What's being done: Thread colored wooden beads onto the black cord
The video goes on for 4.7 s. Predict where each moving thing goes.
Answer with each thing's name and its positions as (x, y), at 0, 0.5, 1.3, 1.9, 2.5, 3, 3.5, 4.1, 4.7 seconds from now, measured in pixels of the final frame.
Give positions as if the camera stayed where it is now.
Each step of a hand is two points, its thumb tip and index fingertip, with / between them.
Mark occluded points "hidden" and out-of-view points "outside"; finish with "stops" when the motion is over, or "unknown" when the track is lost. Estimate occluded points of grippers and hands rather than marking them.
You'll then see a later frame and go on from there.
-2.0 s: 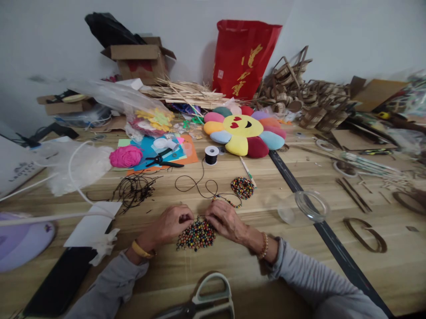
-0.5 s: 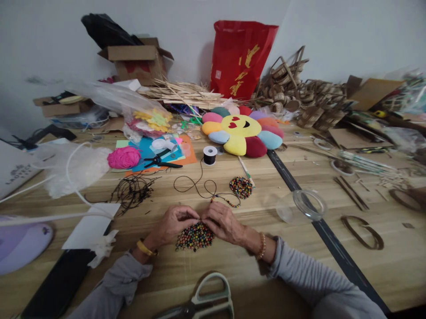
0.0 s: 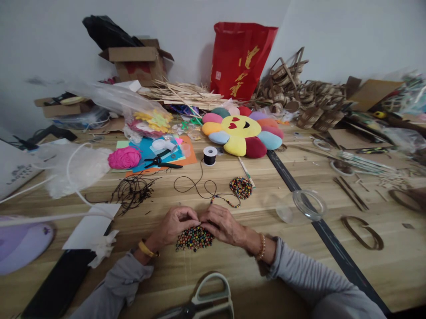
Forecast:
left hand: (201, 223)/(196, 225) (192, 212)/(187, 216) (197, 215)/(197, 220) stops
right hand: (202, 226)/(200, 226) (210, 208)/(209, 206) (205, 219)/(202, 219) stops

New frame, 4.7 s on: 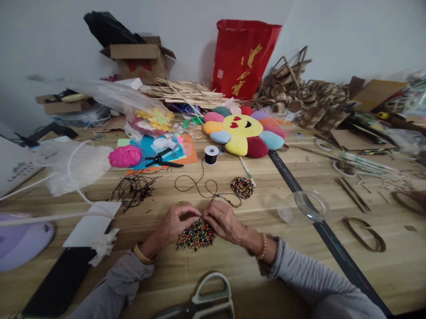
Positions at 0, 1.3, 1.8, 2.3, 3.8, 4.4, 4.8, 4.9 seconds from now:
left hand: (200, 217)/(201, 218) (199, 217)/(200, 218) (199, 218)/(200, 220) (200, 220)/(199, 221) (192, 214)/(189, 219) (193, 213)/(191, 216) stops
right hand: (205, 217)/(204, 221) (204, 218)/(203, 221) (204, 219)/(203, 221) (204, 223)/(202, 223) (197, 246)/(206, 245) (196, 213)/(197, 212) stops

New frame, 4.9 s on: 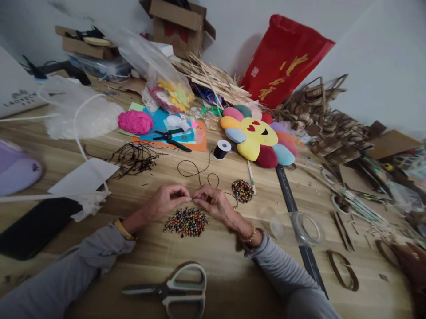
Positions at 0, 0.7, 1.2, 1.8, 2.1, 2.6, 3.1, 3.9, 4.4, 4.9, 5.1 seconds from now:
black cord strung with beads: (216, 185) (217, 188) (214, 189) (216, 189) (208, 179) (208, 180) (214, 189) stops
left hand: (190, 198)/(188, 201) (187, 201)/(186, 205) (178, 210)/(180, 214) (180, 206)/(183, 210) (182, 202)/(183, 204) (186, 205)/(186, 204) (185, 205)/(184, 204) (185, 207)/(185, 206) stops
right hand: (194, 200)/(193, 201) (193, 203)/(192, 206) (192, 201)/(191, 205) (194, 212)/(188, 211) (206, 188)/(207, 191) (203, 190)/(204, 193) (193, 206)/(193, 210) (192, 207)/(191, 211) (192, 207)/(192, 211) (190, 209)/(190, 212) (190, 210)/(190, 212)

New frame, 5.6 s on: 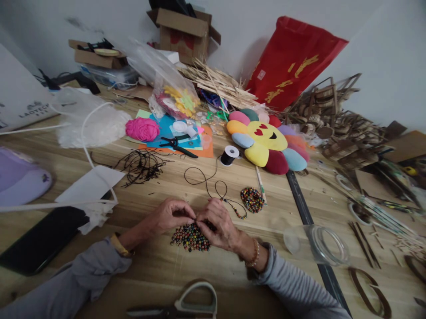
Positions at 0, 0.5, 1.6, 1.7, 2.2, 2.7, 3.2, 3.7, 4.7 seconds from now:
left hand: (193, 222)/(193, 221) (194, 222)/(190, 222) (194, 215)/(192, 219) (194, 215)/(192, 219) (193, 216)/(194, 217) (195, 217)/(197, 223) (194, 219)/(196, 224) (192, 213)/(192, 214) (194, 216)/(193, 215)
right hand: (198, 223)/(197, 225) (197, 225)/(194, 223) (198, 220)/(196, 221) (198, 219)/(196, 220) (201, 213)/(200, 217) (203, 213)/(200, 217) (203, 213)/(200, 217) (203, 212)/(201, 217) (201, 215)/(199, 220)

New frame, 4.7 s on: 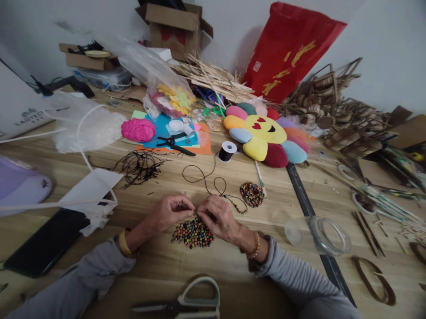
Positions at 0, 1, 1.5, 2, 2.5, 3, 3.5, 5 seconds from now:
right hand: (200, 212)/(198, 216) (197, 218)/(195, 218) (207, 210)/(202, 203) (199, 213)/(197, 216) (201, 213)/(199, 217) (199, 213)/(197, 216) stops

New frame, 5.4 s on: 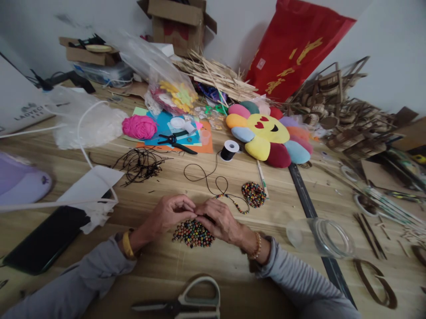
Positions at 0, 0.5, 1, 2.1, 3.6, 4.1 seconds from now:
black cord strung with beads: (226, 195) (227, 195) (213, 198) (216, 198) (213, 197) (219, 201)
left hand: (195, 215)/(194, 212) (194, 209)/(195, 207) (189, 210)/(188, 208) (187, 206)/(193, 205) (194, 211)/(194, 215) (193, 214)/(189, 217)
right hand: (196, 220)/(195, 218) (203, 213)/(201, 215) (223, 199)/(219, 193) (239, 200)/(234, 199) (234, 197)/(230, 198) (241, 195)/(240, 197)

